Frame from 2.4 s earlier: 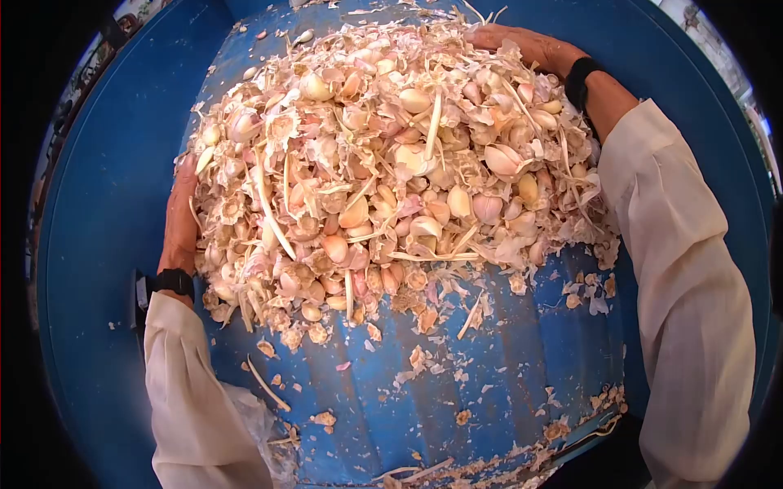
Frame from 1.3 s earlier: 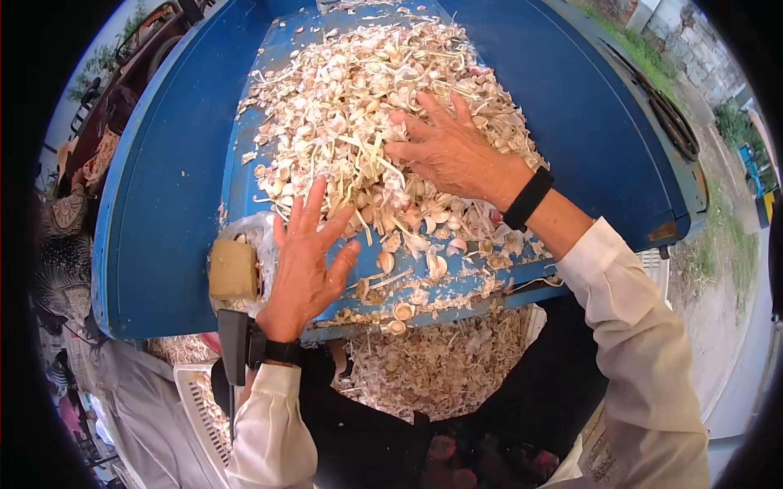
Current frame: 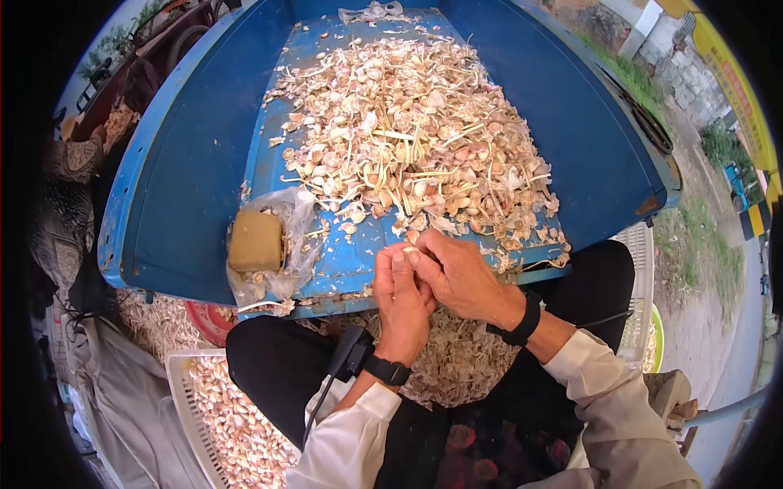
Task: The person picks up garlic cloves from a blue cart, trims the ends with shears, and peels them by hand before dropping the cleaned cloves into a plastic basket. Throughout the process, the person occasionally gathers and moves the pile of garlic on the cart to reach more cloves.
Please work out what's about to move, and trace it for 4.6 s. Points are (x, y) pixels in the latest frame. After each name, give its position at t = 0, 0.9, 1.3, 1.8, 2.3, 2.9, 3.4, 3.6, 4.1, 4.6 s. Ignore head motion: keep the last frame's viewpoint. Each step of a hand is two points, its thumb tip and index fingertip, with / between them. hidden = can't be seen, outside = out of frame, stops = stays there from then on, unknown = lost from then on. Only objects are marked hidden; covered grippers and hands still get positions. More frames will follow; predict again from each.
handful of garlic cloves: hidden (382, 280) (377, 275) (374, 280) (370, 273) (375, 272) (380, 270) (394, 277) (415, 283) hidden
pale garlic clove: hidden hidden (373, 199) (375, 229) hidden hidden hidden hidden hidden hidden
left hand: (396, 248)/(413, 249) (355, 252)/(380, 254) (354, 249)/(380, 246) (347, 246)/(366, 238) (348, 249)/(365, 247) (372, 248)/(378, 238) (368, 254)/(375, 234) (378, 250)/(392, 247) (406, 248)/(416, 257) (418, 250)/(418, 241)
right hand: (414, 251)/(423, 255) (420, 237)/(421, 231) (371, 211)/(378, 203) (378, 229)/(378, 228) (367, 205)/(373, 201) (379, 234)/(379, 234) (472, 207)/(463, 201) (460, 204)/(463, 198) (452, 234)/(456, 222) (426, 246)/(421, 238)

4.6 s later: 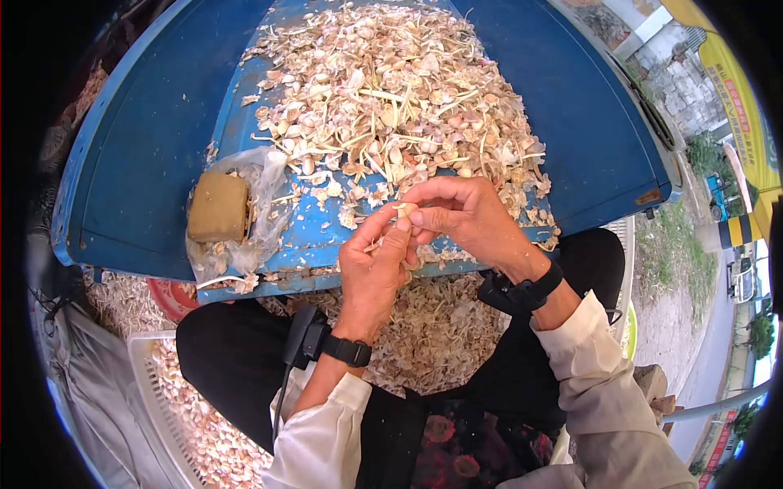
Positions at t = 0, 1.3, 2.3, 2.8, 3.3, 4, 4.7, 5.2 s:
handful of garlic cloves: hidden hidden (398, 295) (394, 299) (362, 335) hidden hidden hidden
plump pinkish garlic clove: hidden hidden (437, 199) (437, 199) (437, 199) (399, 323) (414, 332) (424, 339)
left hand: (404, 221)/(402, 211) outside (382, 259)/(402, 257) (379, 264)/(398, 267) (326, 304)/(353, 289) (256, 428)/(237, 392) unknown
right hand: (414, 216)/(408, 207) (460, 201)/(464, 207) (454, 443)/(436, 428) outside (451, 208)/(456, 200) (401, 323)/(412, 295) unknown

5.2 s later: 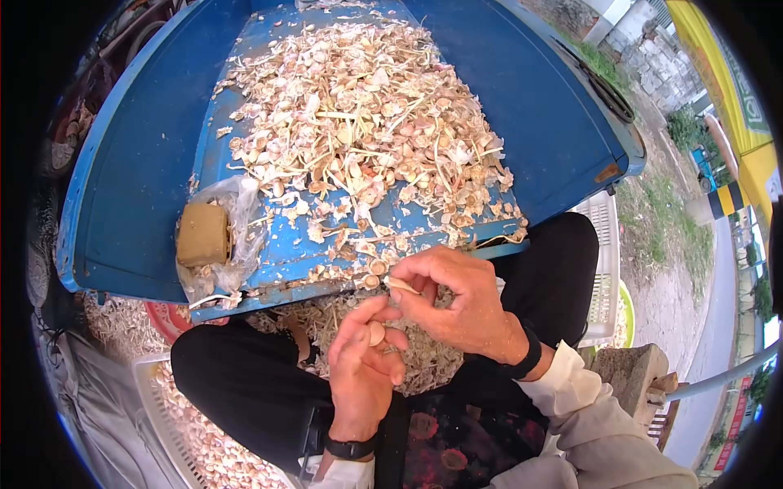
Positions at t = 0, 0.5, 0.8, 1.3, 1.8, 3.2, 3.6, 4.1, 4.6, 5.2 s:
yellowish garlic clove: hidden hidden (398, 192) (464, 324) (407, 295) hidden hidden hidden hidden hidden
thin white garlic clove: hidden hidden hidden hidden hidden hidden (421, 324) (385, 332) hidden hidden
left hand: (363, 328)/(379, 299) (376, 305)/(383, 288) (370, 297)/(382, 285) (368, 299)/(380, 285) (389, 298)/(403, 287) (349, 320)/(387, 319) (413, 328)/(417, 320) (353, 321)/(374, 347) (375, 328)/(378, 320) (353, 359)/(382, 354)
right hand: (400, 284)/(401, 274) (409, 177)/(420, 175) (399, 202)/(395, 191) (475, 365)/(446, 331) (413, 312)/(406, 279) (644, 279)/(644, 260) (461, 338)/(454, 319) (392, 341)/(385, 331) unknown

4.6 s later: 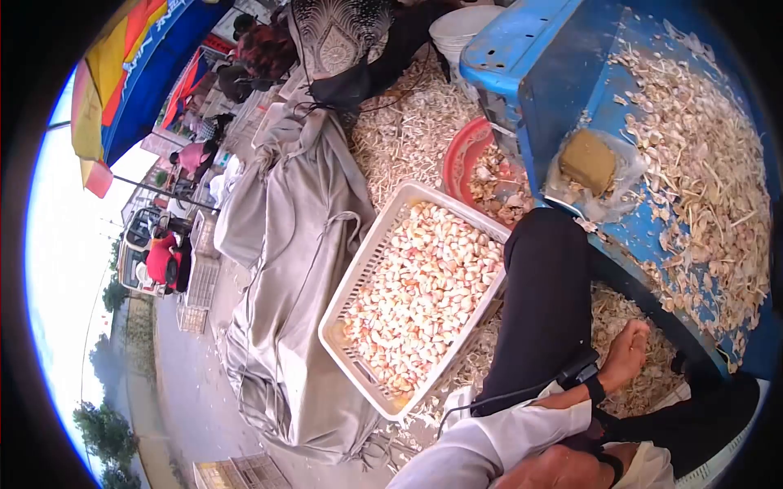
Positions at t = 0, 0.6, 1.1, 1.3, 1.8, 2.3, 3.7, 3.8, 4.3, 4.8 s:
handful of garlic cloves: hidden hidden (670, 290) (663, 263) hidden hidden hidden hidden hidden (665, 298)
tan garlic clove: hidden hidden hidden hidden hidden hidden hidden (715, 333) (671, 286) hidden
left hand: (643, 336)/(647, 333) (640, 340)/(652, 355) (674, 259)/(680, 276) (670, 233)/(675, 237) (680, 249)/(684, 256) (684, 256)/(687, 264) unknown
right hand: outside outside (714, 238)/(713, 235) (712, 244)/(710, 242) (715, 246)/(713, 240) (719, 247)/(721, 246) unknown

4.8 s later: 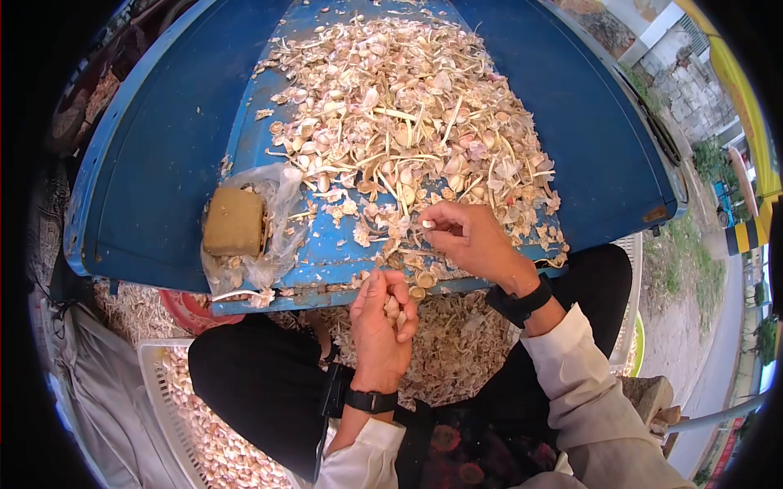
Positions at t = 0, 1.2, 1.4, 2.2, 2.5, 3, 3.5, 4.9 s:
handful of garlic cloves: (394, 311) hidden hidden (351, 299) (388, 296) (381, 286) (374, 277) hidden
cream garlic clove: hidden hidden hidden hidden hidden (444, 190) (371, 256) hidden

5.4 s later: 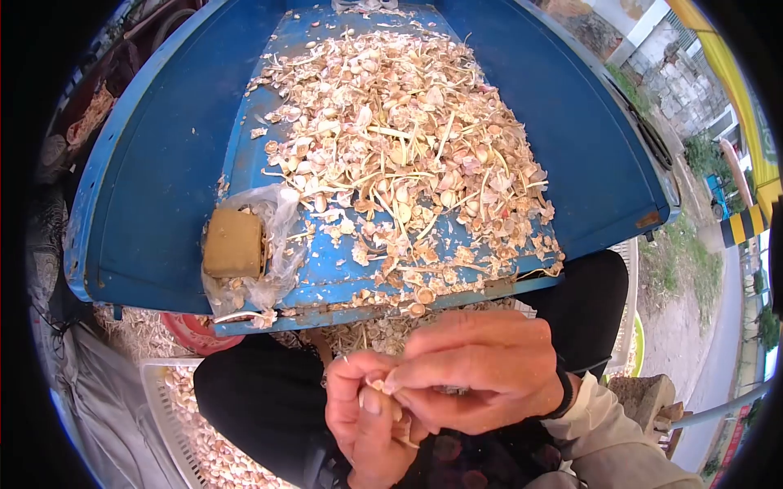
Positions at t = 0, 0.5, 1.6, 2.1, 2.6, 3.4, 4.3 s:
handful of garlic cloves: (404, 428) (364, 317) (408, 311) (405, 278) (428, 295) (443, 291) (480, 332)
yellowish garlic clove: hidden (395, 214) (670, 411) hidden hidden hidden hidden
white garlic clove: hidden hidden hidden hidden (525, 210) (449, 276) hidden
left hand: (368, 401)/(389, 378) (335, 282)/(354, 276) (387, 273)/(411, 279) (388, 238)/(408, 245) (421, 255)/(436, 265) (440, 269)/(443, 265) (468, 303)/(497, 297)
right hand: (402, 403)/(401, 387) (395, 216)/(396, 208) (686, 401)/(691, 393) (576, 250)/(579, 230) (532, 206)/(523, 191) (508, 214)/(507, 207) (531, 230)/(523, 221)

